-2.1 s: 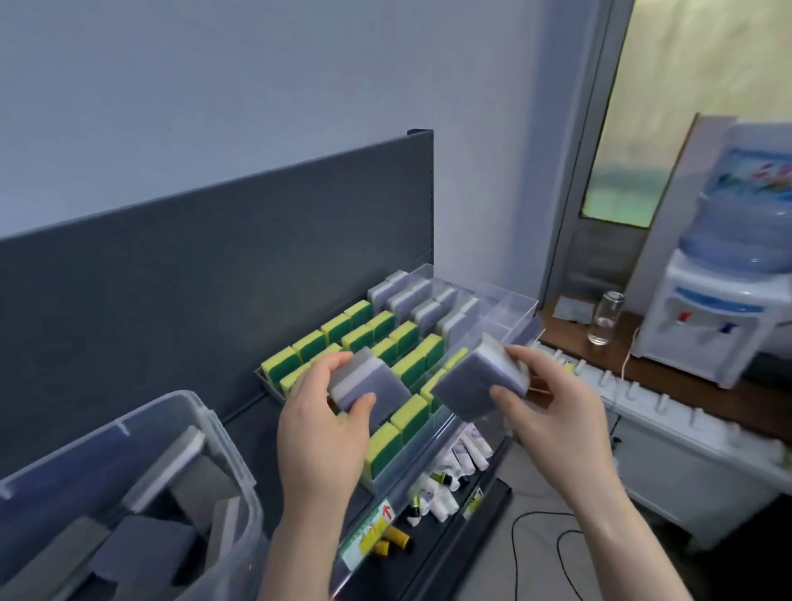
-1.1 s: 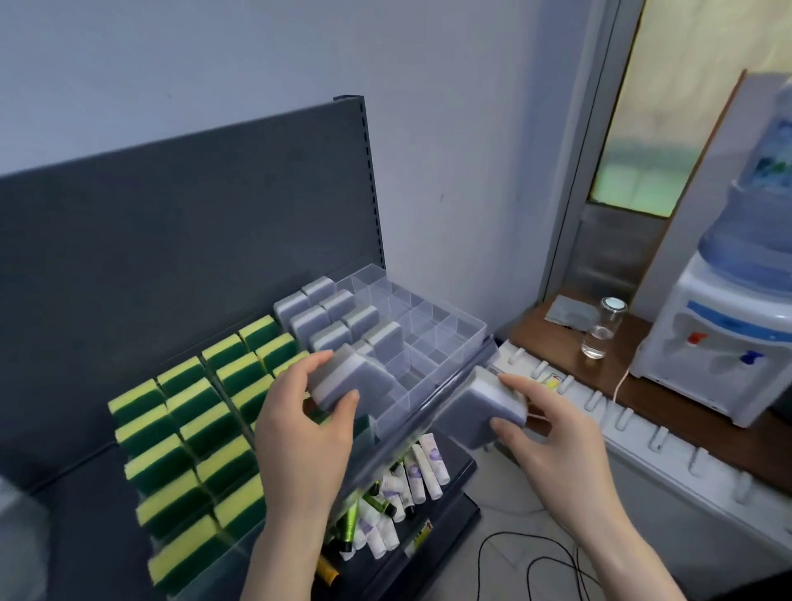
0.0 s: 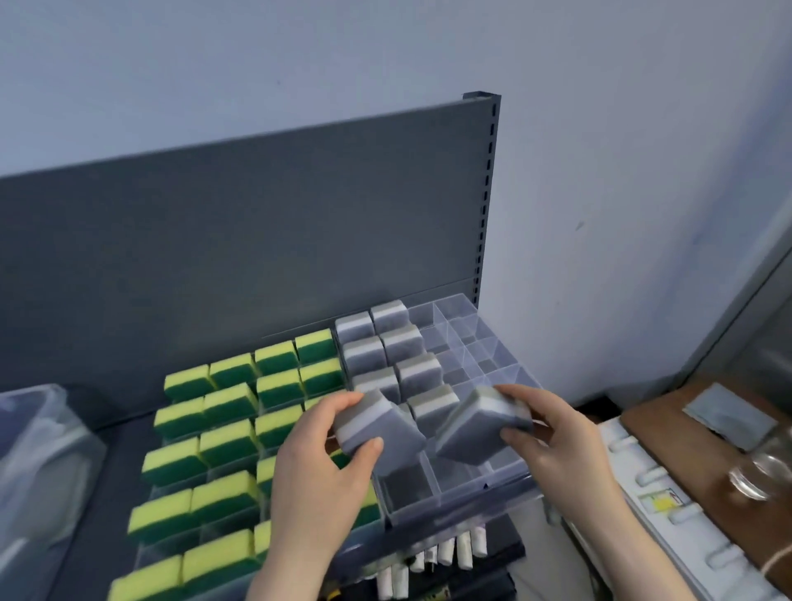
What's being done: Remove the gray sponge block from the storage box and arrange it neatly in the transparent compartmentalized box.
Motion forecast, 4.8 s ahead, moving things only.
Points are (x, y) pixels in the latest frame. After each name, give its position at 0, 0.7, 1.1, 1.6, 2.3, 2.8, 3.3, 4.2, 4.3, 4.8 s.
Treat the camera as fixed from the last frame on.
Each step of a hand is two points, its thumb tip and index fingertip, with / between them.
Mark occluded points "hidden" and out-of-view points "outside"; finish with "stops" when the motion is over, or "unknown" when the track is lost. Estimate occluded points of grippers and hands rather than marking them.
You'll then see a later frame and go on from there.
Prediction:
gray sponge block: (380, 434) (409, 466) (416, 475) (415, 477) hidden hidden hidden hidden hidden hidden
gray sponge block: (480, 425) (474, 442) (460, 459) (455, 459) (470, 436) stops
left hand: (383, 443)/(369, 397) (408, 473)/(414, 438) (412, 486)/(412, 445) (409, 490)/(412, 450) (248, 589)/(222, 526) outside outside outside outside outside
right hand: (505, 438)/(495, 394) (497, 439)/(468, 408) (484, 451)/(447, 437) (476, 455)/(444, 434) (348, 520)/(315, 470) outside outside outside outside outside

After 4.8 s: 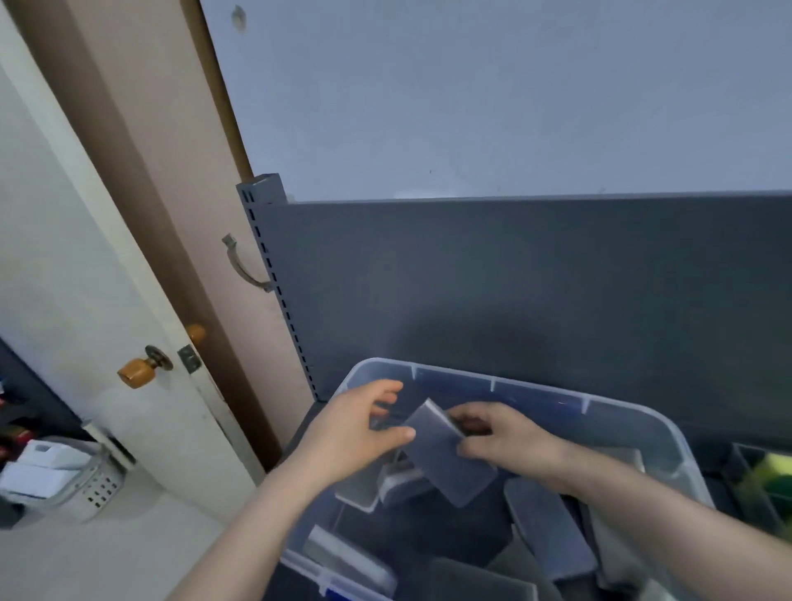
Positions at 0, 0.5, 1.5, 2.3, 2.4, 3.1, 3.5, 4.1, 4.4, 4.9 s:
gray sponge block: (448, 452) (360, 405) (372, 418) (437, 389) (466, 397) outside hidden hidden hidden hidden
gray sponge block: (403, 481) (428, 518) (447, 492) (528, 452) (574, 473) outside hidden hidden hidden hidden
left hand: (414, 431)/(405, 380) (349, 391)/(350, 355) (370, 411)/(376, 373) (435, 395)/(449, 358) (459, 399)/(479, 358) outside unknown
right hand: (461, 446)/(435, 426) (428, 516)/(418, 474) (449, 488)/(470, 453) (534, 468)/(562, 431) (584, 490)/(617, 452) unknown

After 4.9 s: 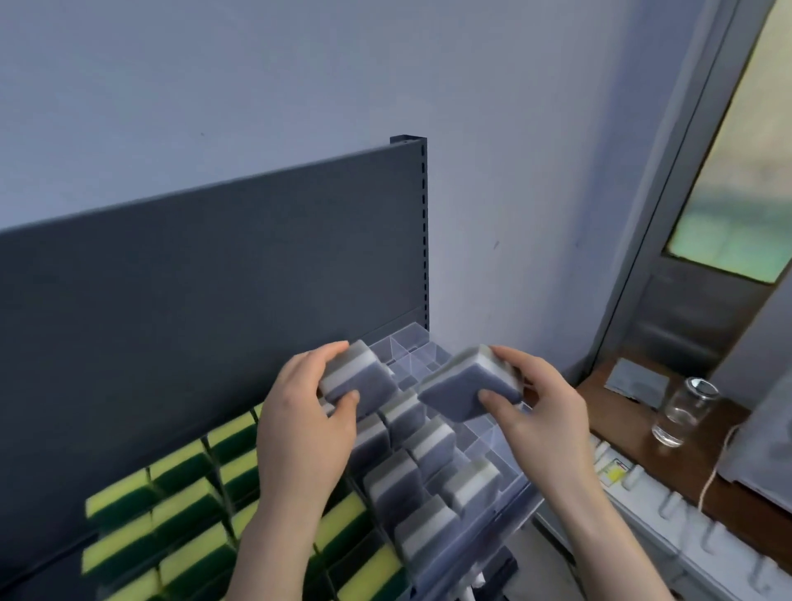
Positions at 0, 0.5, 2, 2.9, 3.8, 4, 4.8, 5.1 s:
gray sponge block: (359, 378) (383, 311) (396, 343) (395, 340) (390, 346) stops
gray sponge block: (469, 384) (467, 312) (422, 323) (435, 314) hidden hidden hidden hidden
left hand: (352, 393)/(347, 345) (376, 322)/(373, 281) (378, 349)/(386, 346) (384, 341)/(380, 315) outside outside unknown
right hand: (483, 396)/(487, 352) (478, 322)/(476, 289) (427, 320)/(409, 328) (423, 321)/(402, 302) outside/(118, 578) outside outside outside

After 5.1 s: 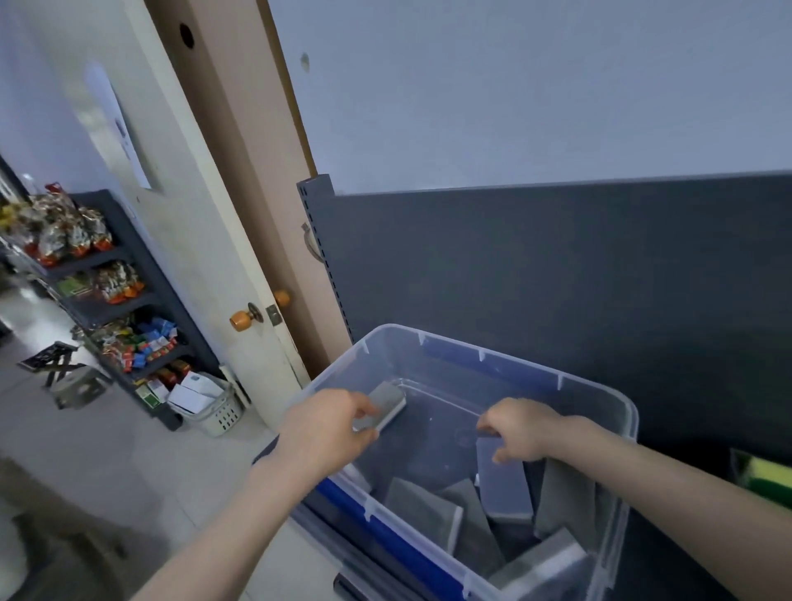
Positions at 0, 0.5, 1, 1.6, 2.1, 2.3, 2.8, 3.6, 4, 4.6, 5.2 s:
gray sponge block: (504, 481) (502, 481) (402, 387) (315, 336) (321, 329) (321, 325) (354, 319) (509, 417) outside hidden hidden
gray sponge block: (382, 405) (382, 405) (382, 405) (382, 405) (367, 405) (375, 404) (433, 359) (679, 568) hidden hidden hidden
left hand: (378, 423)/(379, 401) (418, 423)/(417, 410) (404, 385)/(403, 342) (329, 342)/(323, 315) (333, 336)/(332, 308) (333, 333)/(333, 306) (368, 327)/(369, 297) (516, 427)/(524, 376) outside unknown
right hand: (496, 456)/(491, 434) (503, 472)/(495, 443) (410, 376)/(404, 358) (364, 423)/(370, 401) (371, 421)/(379, 392) (389, 418)/(385, 395) (436, 375)/(444, 353) outside/(731, 567) unknown

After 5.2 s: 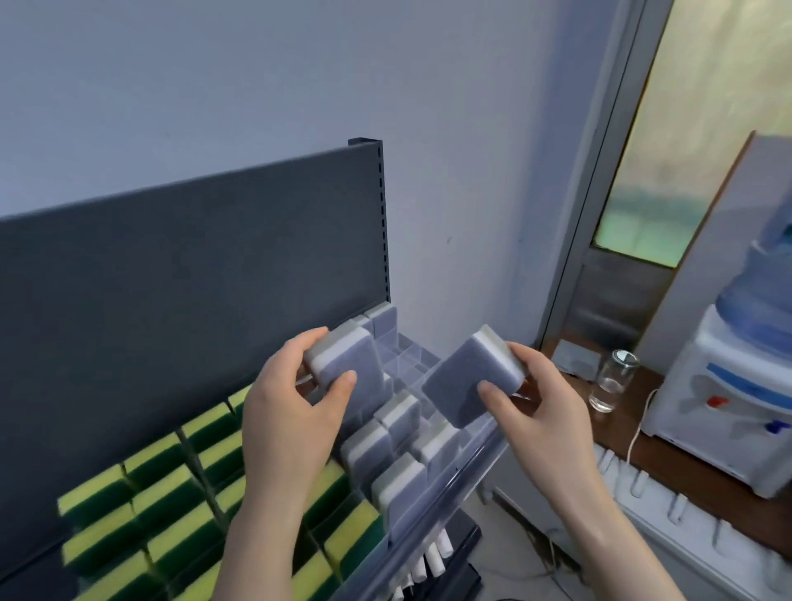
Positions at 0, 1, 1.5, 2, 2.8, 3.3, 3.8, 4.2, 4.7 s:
gray sponge block: (348, 371) (370, 299) (381, 316) (377, 331) (381, 348) (383, 345) hidden hidden hidden
gray sponge block: (473, 377) (424, 284) (418, 304) (410, 315) (405, 331) (409, 325) (419, 310) hidden hidden
left hand: (353, 375)/(331, 332) (374, 307)/(363, 280) (380, 326)/(376, 304) (380, 336)/(373, 315) (376, 357)/(371, 350) (385, 347)/(373, 323) (318, 386)/(303, 370) outside unknown
right hand: (482, 388)/(498, 348) (428, 287)/(429, 265) (426, 309)/(421, 289) (415, 314)/(397, 302) (414, 329)/(398, 330) (409, 327)/(390, 316) (363, 345)/(337, 331) (287, 437)/(244, 422) outside

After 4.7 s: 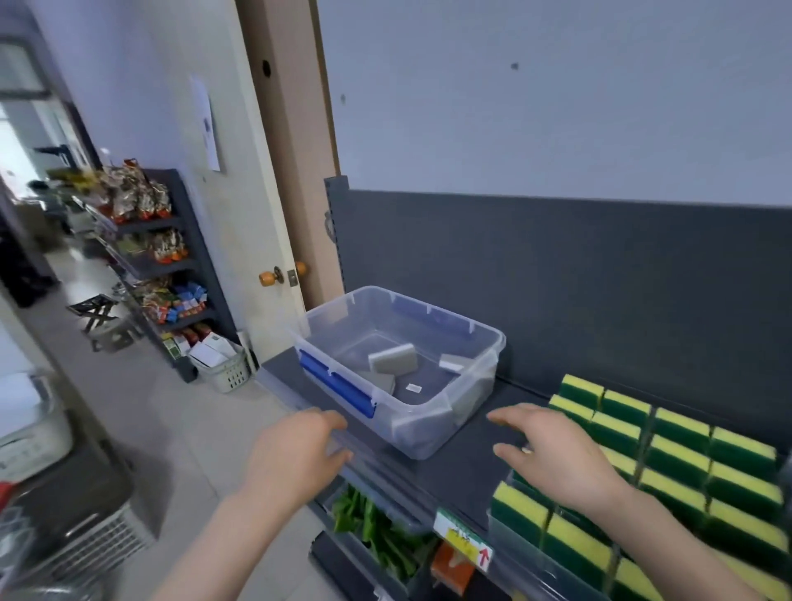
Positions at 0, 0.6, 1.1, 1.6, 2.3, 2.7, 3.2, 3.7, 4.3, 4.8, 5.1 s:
gray sponge block: (394, 359) (394, 359) (394, 359) (383, 364) (359, 315) (345, 295) (339, 289) (345, 294) (337, 293) (345, 294) (344, 295)
gray sponge block: hidden hidden (326, 371) (326, 371) (326, 371) (326, 371) (366, 336) (386, 358) (394, 361) (403, 364) (396, 367)
left hand: (354, 446)/(352, 416) (309, 365)/(312, 352) (324, 321)/(327, 312) (335, 319)/(337, 313) (361, 291)/(367, 298) (344, 277)/(345, 267) (337, 273)/(339, 262) (343, 278)/(345, 267) (335, 277)/(338, 266) (344, 278)/(347, 266) (343, 279)/(346, 266)
right hand: (493, 438)/(482, 403) (390, 363)/(384, 345) (383, 350)/(377, 334) (391, 354)/(384, 353) (364, 316)/(352, 307) (329, 355)/(333, 347) (371, 334)/(372, 331) (387, 342)/(374, 334) (387, 333)/(399, 329) (390, 357)/(405, 342) (387, 366)/(395, 351)

